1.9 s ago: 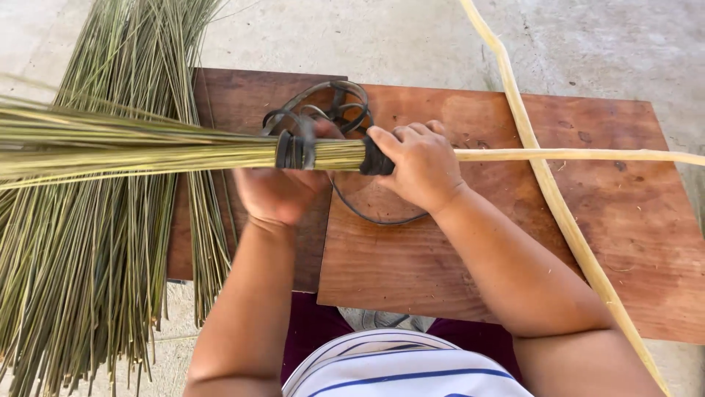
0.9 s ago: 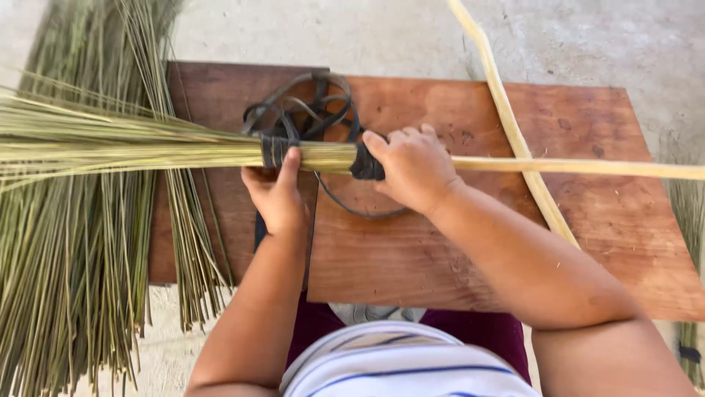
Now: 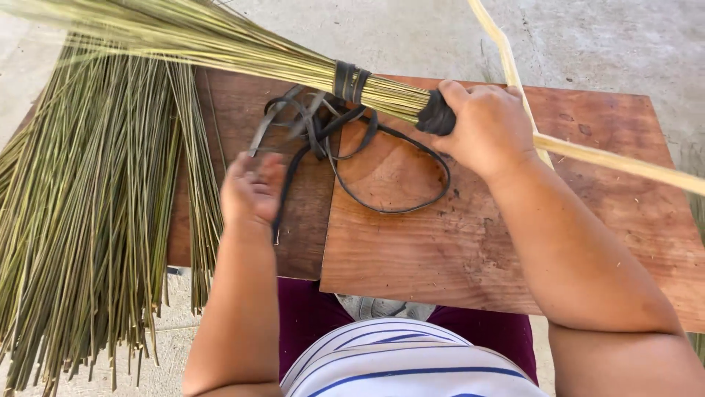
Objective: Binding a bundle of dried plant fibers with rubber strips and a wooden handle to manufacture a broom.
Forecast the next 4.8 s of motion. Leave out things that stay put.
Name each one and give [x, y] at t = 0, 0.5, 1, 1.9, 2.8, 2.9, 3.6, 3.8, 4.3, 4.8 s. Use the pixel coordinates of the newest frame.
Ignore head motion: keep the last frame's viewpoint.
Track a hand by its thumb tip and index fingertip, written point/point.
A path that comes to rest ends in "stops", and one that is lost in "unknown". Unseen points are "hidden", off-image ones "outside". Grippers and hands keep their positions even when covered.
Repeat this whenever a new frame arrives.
green fiber broom with wooden handle: [436, 114] [401, 151] [410, 148] [408, 145] [424, 139] [413, 154] [429, 144] [451, 116] [387, 154] [354, 166]
black rubber strip: [349, 84] [325, 139] [283, 157] [344, 128] [369, 107] [355, 199] [304, 172] [292, 195] [272, 207] [272, 207]
left hand: [239, 156]/[250, 157] [341, 98]/[315, 96] [256, 135]/[246, 125] [332, 134]/[330, 131] [361, 151]/[342, 109] [380, 114]/[345, 86] [293, 191]/[284, 193] [340, 216]/[324, 209] [378, 138]/[392, 134] [334, 149]/[341, 146]
right hand: [433, 141]/[444, 95] [407, 174]/[413, 140] [421, 173]/[422, 139] [416, 168]/[423, 143] [424, 164]/[437, 132] [414, 178]/[426, 145] [433, 164]/[441, 139] [447, 139]/[463, 112] [389, 178]/[409, 151] [462, 195]/[460, 174]

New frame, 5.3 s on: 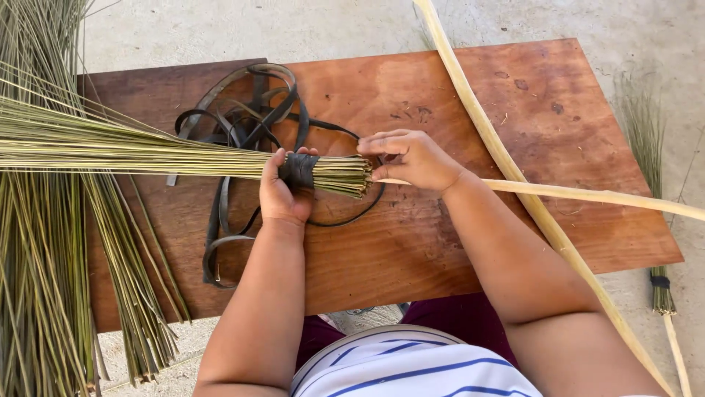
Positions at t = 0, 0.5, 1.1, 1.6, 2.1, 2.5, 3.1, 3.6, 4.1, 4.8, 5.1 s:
green fiber broom with wooden handle: [298, 170] [302, 174] [300, 176] [299, 176] [290, 182] stops
left hand: [280, 150]/[291, 152] [284, 158]/[291, 156] [277, 176]/[284, 157] [257, 151]/[275, 154] [260, 166]/[264, 162] [262, 169]/[265, 164] [262, 170]/[267, 165] [259, 168]/[266, 163] [262, 170]/[270, 164] [259, 173]/[268, 164] [247, 170]/[265, 165]
right hand: [374, 179]/[365, 157] [375, 181]/[359, 163] [382, 198]/[365, 156] [387, 204]/[381, 182] [374, 200]/[357, 173] [370, 196]/[350, 168] [365, 201]/[350, 172] [369, 184]/[353, 171] [368, 131]/[346, 159] [374, 122]/[347, 154] [371, 137]/[356, 145]

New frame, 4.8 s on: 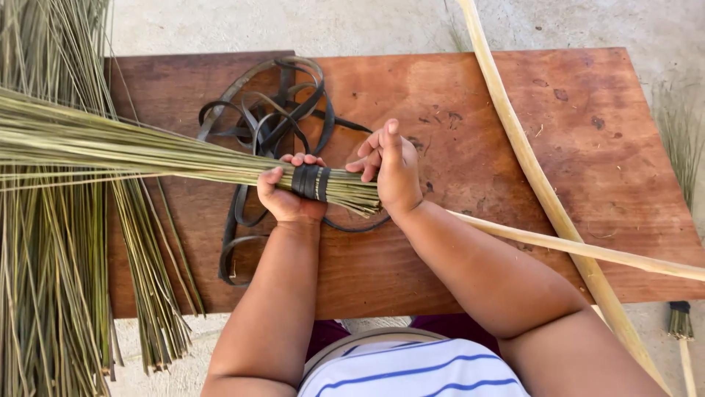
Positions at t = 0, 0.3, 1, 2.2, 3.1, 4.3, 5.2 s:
green fiber broom with wooden handle: [310, 182] [308, 185] [303, 149] stops
left hand: [278, 170]/[287, 161] [266, 167]/[284, 162] [338, 163]/[253, 153] [372, 184]/[351, 137] [369, 189]/[354, 140] [375, 192]/[365, 146] [372, 193]/[366, 150]
right hand: [397, 125]/[366, 155] [393, 140]/[376, 147] [388, 174]/[367, 152] [384, 177]/[379, 158] [387, 179]/[381, 160] [384, 178]/[384, 170] [383, 179]/[384, 173]

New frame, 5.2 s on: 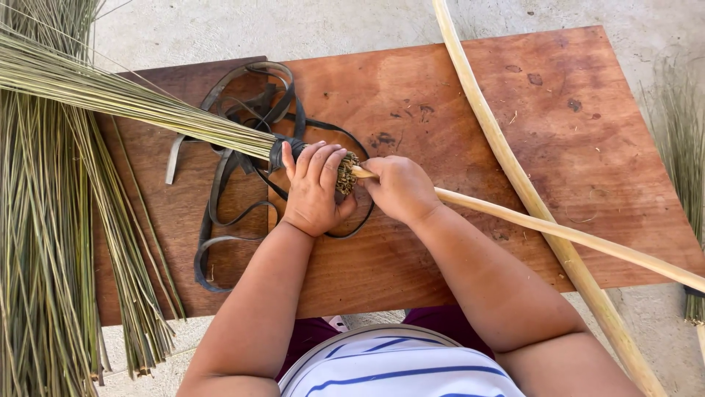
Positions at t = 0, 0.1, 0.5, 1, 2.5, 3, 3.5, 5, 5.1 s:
left hand: [353, 192]/[342, 149] [353, 192]/[342, 149] [347, 191]/[343, 150] [348, 190]/[340, 148] [269, 134]/[280, 133] [263, 151]/[277, 140] [263, 152]/[280, 141] stops
right hand: [362, 178]/[363, 171] [362, 178]/[364, 171] [369, 178]/[366, 168] [370, 177]/[367, 167] [366, 187]/[361, 171] [357, 188]/[352, 171] [351, 185]/[350, 177] [342, 168]/[331, 167] [342, 165]/[332, 169]

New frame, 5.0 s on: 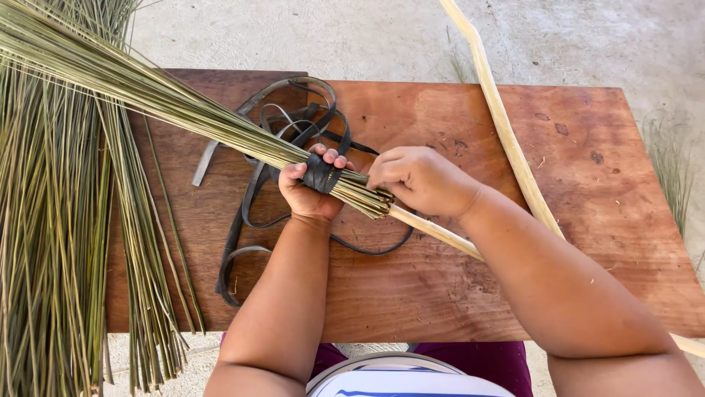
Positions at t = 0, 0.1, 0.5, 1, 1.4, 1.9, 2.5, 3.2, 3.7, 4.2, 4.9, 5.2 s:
right hand: [383, 186]/[372, 184] [383, 183]/[373, 186] [383, 190]/[375, 188] [381, 189]/[371, 184] [378, 188]/[382, 178] [379, 189]/[370, 174] [386, 188]/[378, 185] [389, 191]/[377, 182] [391, 186]/[388, 180] [395, 198]/[380, 190] [379, 207]/[383, 185] [385, 207]/[385, 188]

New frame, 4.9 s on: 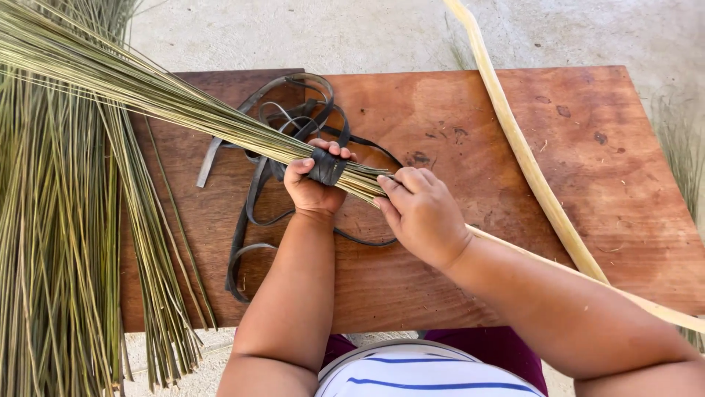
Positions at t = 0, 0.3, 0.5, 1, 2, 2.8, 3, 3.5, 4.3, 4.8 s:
left hand: [310, 163]/[323, 145] [312, 165]/[324, 146] [313, 164]/[325, 147] [317, 165]/[329, 148] [310, 145]/[306, 144] [306, 150]/[303, 144] [307, 149]/[304, 144] [308, 153]/[305, 147] [307, 149]/[304, 142] [297, 142]/[304, 145]
right hand: [378, 201]/[380, 179] [384, 202]/[383, 183] [379, 202]/[385, 179] [377, 196]/[388, 187] [391, 192]/[400, 190] [377, 195]/[381, 186] [367, 199]/[376, 183] [362, 204]/[367, 187] [354, 188]/[370, 187] [365, 197]/[382, 193]

